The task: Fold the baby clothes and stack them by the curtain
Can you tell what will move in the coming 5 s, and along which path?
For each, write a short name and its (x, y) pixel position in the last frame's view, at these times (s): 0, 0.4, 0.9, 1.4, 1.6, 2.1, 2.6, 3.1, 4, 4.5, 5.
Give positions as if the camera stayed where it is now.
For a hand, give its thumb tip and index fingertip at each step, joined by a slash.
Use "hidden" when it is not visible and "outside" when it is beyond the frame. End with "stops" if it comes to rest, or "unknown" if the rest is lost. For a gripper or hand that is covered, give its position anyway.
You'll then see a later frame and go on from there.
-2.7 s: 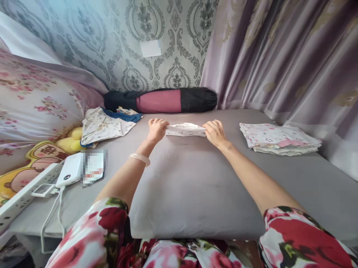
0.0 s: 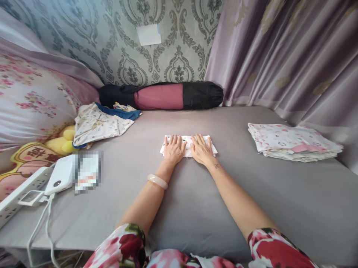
left hand: (185, 143)/(181, 136) (183, 142)/(178, 136) (178, 141)/(173, 136) (173, 140)/(170, 135) (173, 141)/(170, 136) (183, 142)/(180, 135) (180, 138)/(182, 136) (152, 132)/(161, 132) (144, 134)/(152, 132) stops
right hand: (192, 144)/(192, 137) (193, 145)/(193, 137) (196, 144)/(196, 137) (202, 141)/(205, 135) (203, 142)/(206, 136) (194, 143)/(196, 135) (191, 144)/(193, 137) (183, 143)/(187, 136) (172, 143)/(176, 136) (165, 143)/(169, 136) (162, 144)/(164, 136)

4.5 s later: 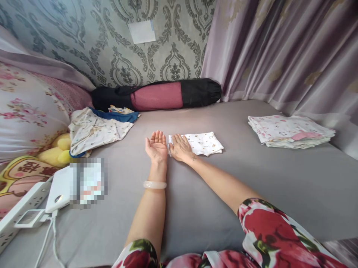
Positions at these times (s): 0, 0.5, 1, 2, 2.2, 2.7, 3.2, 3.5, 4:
left hand: (147, 137)/(156, 134) (146, 136)/(154, 133) (159, 130)/(169, 132) (190, 143)/(189, 137) (190, 144)/(189, 137) (190, 143)/(186, 137) (187, 143)/(183, 137) (187, 143)/(183, 137) (181, 142)/(175, 137)
right hand: (170, 143)/(172, 136) (167, 145)/(167, 136) (179, 144)/(179, 137) (194, 143)/(193, 136) (194, 143)/(193, 136) (197, 143)/(198, 136) (201, 141)/(203, 134) (200, 141)/(203, 135) (204, 140)/(207, 134)

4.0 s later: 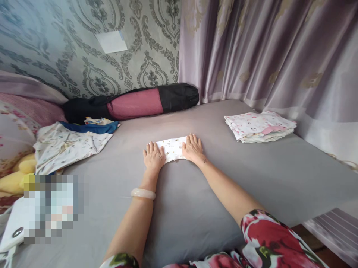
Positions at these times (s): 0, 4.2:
folded white printed baby garment: (173, 150) (269, 120)
left hand: (161, 147)/(156, 143) (143, 149)/(137, 145)
right hand: (184, 143)/(188, 136) (252, 112)/(257, 113)

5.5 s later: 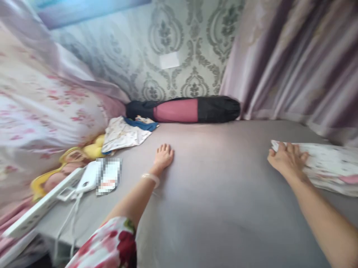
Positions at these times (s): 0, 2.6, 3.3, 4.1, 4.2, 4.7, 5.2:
white printed long-sleeve baby shirt: hidden (147, 133) (194, 151) (196, 162) (197, 164) (200, 165) (199, 164)
left hand: (172, 150)/(170, 146) (134, 119)/(138, 119) (191, 132)/(198, 132) (197, 143)/(191, 141) (200, 149)/(192, 142) (193, 156)/(194, 157) (187, 152)/(188, 155)
right hand: (271, 146)/(266, 145) (208, 159)/(212, 153) (211, 157)/(212, 146) (207, 158)/(208, 151) (207, 158)/(208, 151) (213, 154)/(213, 149) (220, 150)/(215, 147)

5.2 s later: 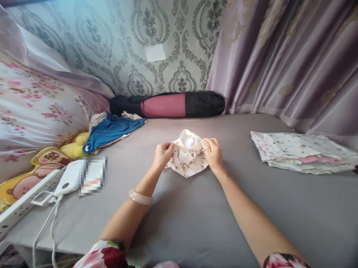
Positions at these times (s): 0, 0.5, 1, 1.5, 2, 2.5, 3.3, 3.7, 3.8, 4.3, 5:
white printed long-sleeve baby shirt: (187, 156) (181, 150) (177, 150) (178, 137) (181, 137) (187, 131) (179, 166) (183, 171) (184, 172) (184, 174) (185, 164)
left hand: (175, 146)/(176, 149) (160, 134)/(158, 136) (143, 124)/(143, 123) (146, 113)/(144, 112) (157, 106)/(154, 108) (160, 102)/(160, 105) (146, 117)/(147, 119) (164, 144)/(167, 144) (165, 146)/(168, 144) (174, 143)/(175, 144) (175, 139)/(178, 138)
right hand: (206, 142)/(201, 140) (205, 132)/(201, 133) (215, 124)/(215, 123) (224, 116)/(224, 116) (222, 100)/(222, 104) (224, 99)/(221, 103) (217, 116)/(220, 122) (204, 144)/(204, 145) (204, 145)/(203, 146) (199, 145)/(197, 145) (201, 139)/(198, 140)

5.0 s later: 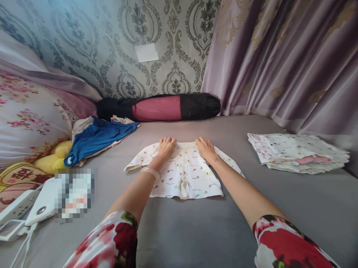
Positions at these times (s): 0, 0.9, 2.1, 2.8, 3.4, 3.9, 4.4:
left hand: (171, 145)/(175, 143) (135, 162)/(133, 163) (184, 174)/(187, 170) (219, 197)/(220, 197) (223, 200)/(222, 201) (182, 194)/(185, 190) (159, 185)/(155, 185)
right hand: (199, 144)/(196, 144) (233, 167)/(233, 166) (216, 162)/(212, 163) (217, 159)/(213, 162) (216, 159)/(212, 161) (192, 173)/(195, 160) (193, 173)/(194, 161)

